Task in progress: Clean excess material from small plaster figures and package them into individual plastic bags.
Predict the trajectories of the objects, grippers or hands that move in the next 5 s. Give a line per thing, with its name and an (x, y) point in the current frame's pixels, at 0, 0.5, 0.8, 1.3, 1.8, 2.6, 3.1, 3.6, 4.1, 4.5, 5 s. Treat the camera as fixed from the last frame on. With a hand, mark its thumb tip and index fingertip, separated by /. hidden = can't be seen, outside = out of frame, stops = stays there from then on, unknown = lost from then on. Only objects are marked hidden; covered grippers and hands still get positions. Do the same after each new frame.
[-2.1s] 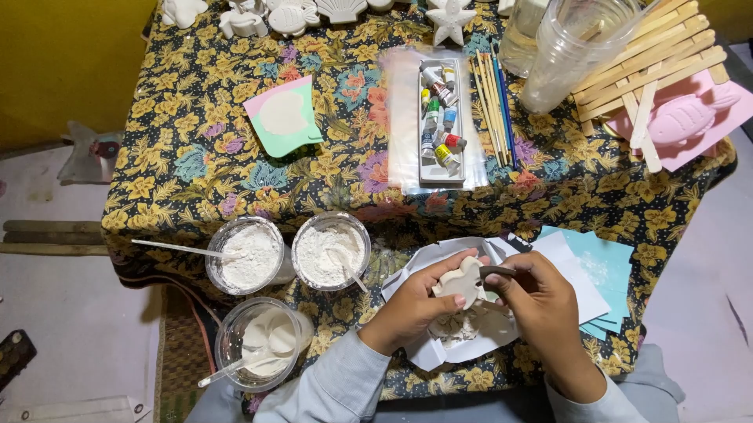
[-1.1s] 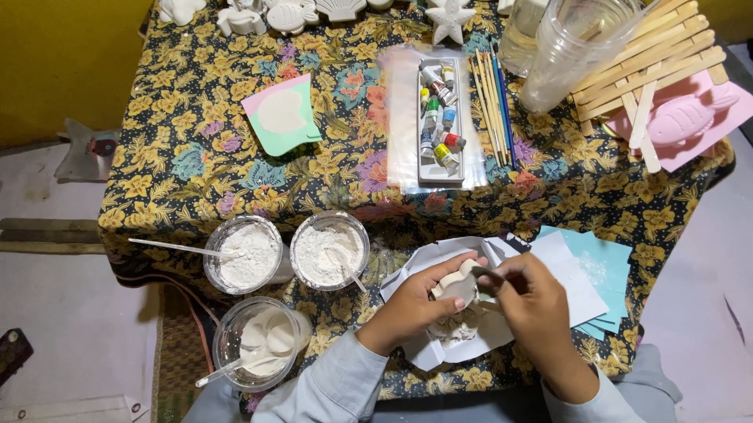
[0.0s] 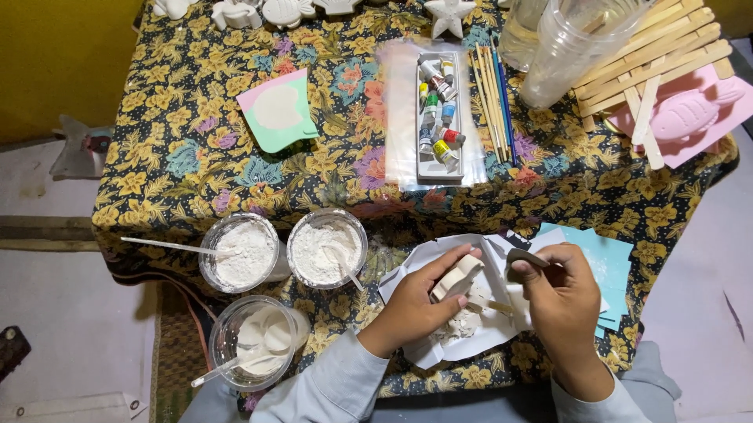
small white plaster figure: (456, 277) (464, 273) (464, 279) (465, 284) (463, 286) (463, 286) (459, 286) (467, 289) (464, 304) (465, 313) (468, 322)
small folded sandpaper piece: (524, 261) (503, 267) (506, 263) (498, 272) (496, 271) (490, 270) (485, 272) (513, 262) (506, 286) (494, 302) (489, 307)
left hand: (465, 299)/(475, 246) (445, 290)/(460, 261) (451, 294)/(461, 263) (441, 297)/(463, 270) (442, 295)/(462, 268) (441, 299)/(460, 271) (446, 298)/(458, 271) (451, 304)/(458, 277) (436, 303)/(453, 280) (464, 309)/(459, 300) (468, 329)/(465, 317)
right hand: (520, 263)/(532, 264) (499, 275)/(504, 253) (503, 265)/(507, 269) (489, 275)/(493, 276) (484, 274)/(493, 279) (489, 279)/(492, 279) (483, 281)/(494, 281) (513, 261)/(518, 273) (502, 294)/(489, 285) (489, 304)/(493, 309) (482, 310)/(496, 313)

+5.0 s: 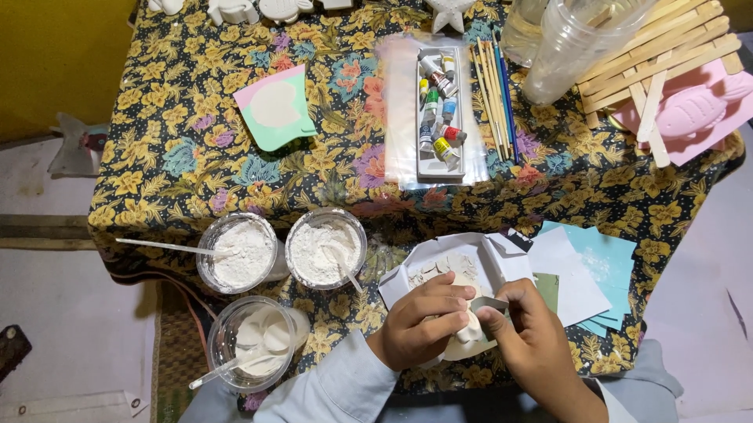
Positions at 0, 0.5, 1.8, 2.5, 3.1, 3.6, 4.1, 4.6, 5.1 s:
small white plaster figure: (468, 322) (467, 321) (462, 320) (459, 320) (458, 320) (444, 283) (442, 295) (445, 287) (443, 289)
small folded sandpaper piece: (489, 305) (485, 308) (492, 296) (489, 301) (487, 305) (514, 283) (493, 308) (467, 300) (464, 292)
left hand: (468, 329)/(465, 317) (469, 325)/(464, 315) (466, 335)/(448, 318) (464, 333)/(444, 316) (463, 334)/(444, 317) (453, 297)/(433, 266) (448, 270)/(461, 241) (444, 267)/(455, 252) (443, 268)/(451, 256)
right hand: (483, 309)/(496, 312) (483, 311)/(498, 313) (488, 300)/(499, 302) (483, 308)/(494, 307) (480, 312)/(491, 312) (509, 293)/(503, 279) (495, 310)/(482, 302) (469, 305)/(469, 297) (479, 301)/(476, 291)

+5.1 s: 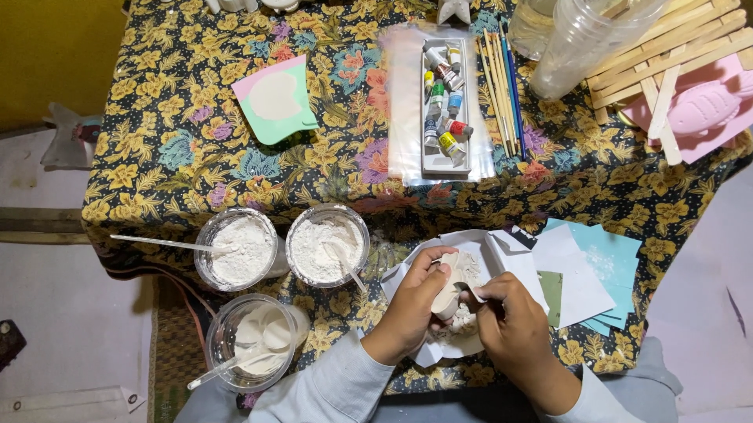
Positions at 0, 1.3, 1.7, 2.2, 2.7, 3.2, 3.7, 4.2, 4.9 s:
right hand: (483, 300)/(481, 290) (485, 299)/(484, 293) (479, 294)/(477, 280) (467, 297)/(463, 291) (473, 295)/(472, 290) (472, 292)/(481, 290) (468, 302)/(473, 297) (467, 300)/(475, 297) (472, 310)/(477, 304)

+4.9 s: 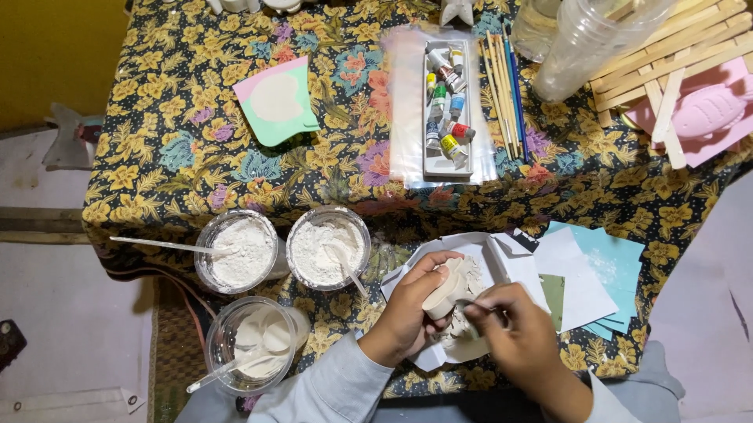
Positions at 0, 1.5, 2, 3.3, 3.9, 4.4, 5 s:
small white plaster figure: (445, 290) (447, 289) (426, 274) (453, 277) (462, 288) (465, 288) (462, 281)
small folded sandpaper piece: (473, 304) (471, 291) (507, 275) (475, 271) (479, 265) stops
left hand: (445, 271)/(459, 260) (443, 269)/(453, 258) (423, 259)/(443, 241) (449, 275)/(448, 235) (459, 285)/(465, 248) (463, 286)/(469, 249) (465, 289)/(466, 253)
right hand: (472, 314)/(477, 307) (469, 300)/(480, 298) (505, 281)/(512, 273) (470, 278)/(478, 277) (482, 272)/(487, 269) (482, 274)/(491, 274) (482, 271)/(495, 270)

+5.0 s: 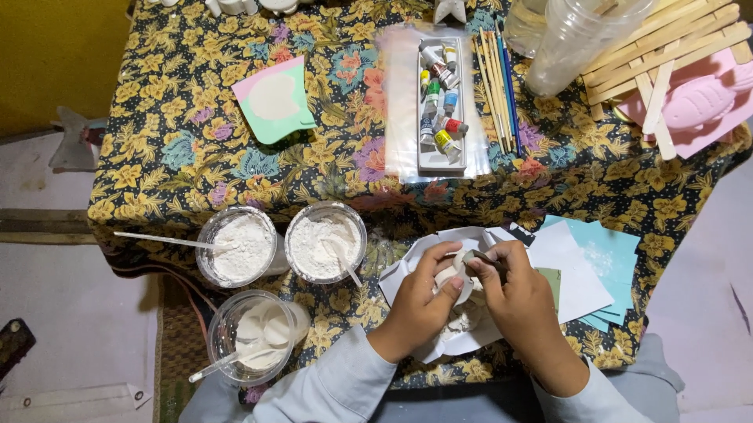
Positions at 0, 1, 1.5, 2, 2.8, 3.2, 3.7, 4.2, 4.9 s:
small white plaster figure: (456, 274) (451, 245) (447, 223) (440, 235) (445, 247) (441, 244) (450, 254) stops
small folded sandpaper piece: (478, 257) (481, 235) (502, 228) (468, 244) (472, 236) (467, 237) (476, 232) stops
left hand: (460, 281)/(461, 246) (460, 259)/(460, 217) (439, 243)/(419, 197) (435, 231)/(435, 209) (444, 239)/(443, 213) (435, 235)/(434, 208) (449, 246)/(448, 216) (452, 250)/(451, 216) (453, 252)/(453, 217)
right hand: (478, 264)/(491, 263) (474, 237)/(466, 218) (490, 232)/(487, 206) (460, 246)/(469, 246) (466, 238)/(480, 236) (459, 243)/(473, 239) (465, 232)/(482, 234) (466, 237)/(482, 237) (468, 237)/(482, 238)

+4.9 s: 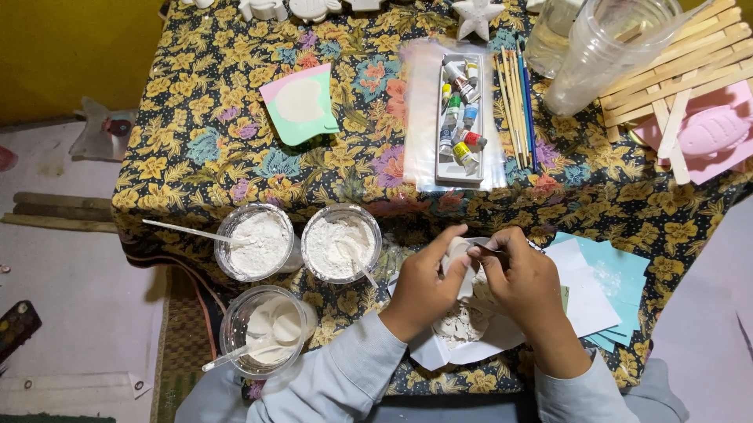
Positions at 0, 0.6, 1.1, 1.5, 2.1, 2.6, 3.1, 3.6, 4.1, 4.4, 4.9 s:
left hand: (465, 263)/(467, 228) (464, 264)/(470, 230) (462, 260)/(467, 226) (468, 269)/(475, 234) (468, 272)/(475, 238) (468, 272)/(475, 238) (479, 280)/(486, 242) (471, 274)/(477, 233) (466, 272)/(476, 236) (469, 270)/(474, 233) (472, 275)/(480, 235)

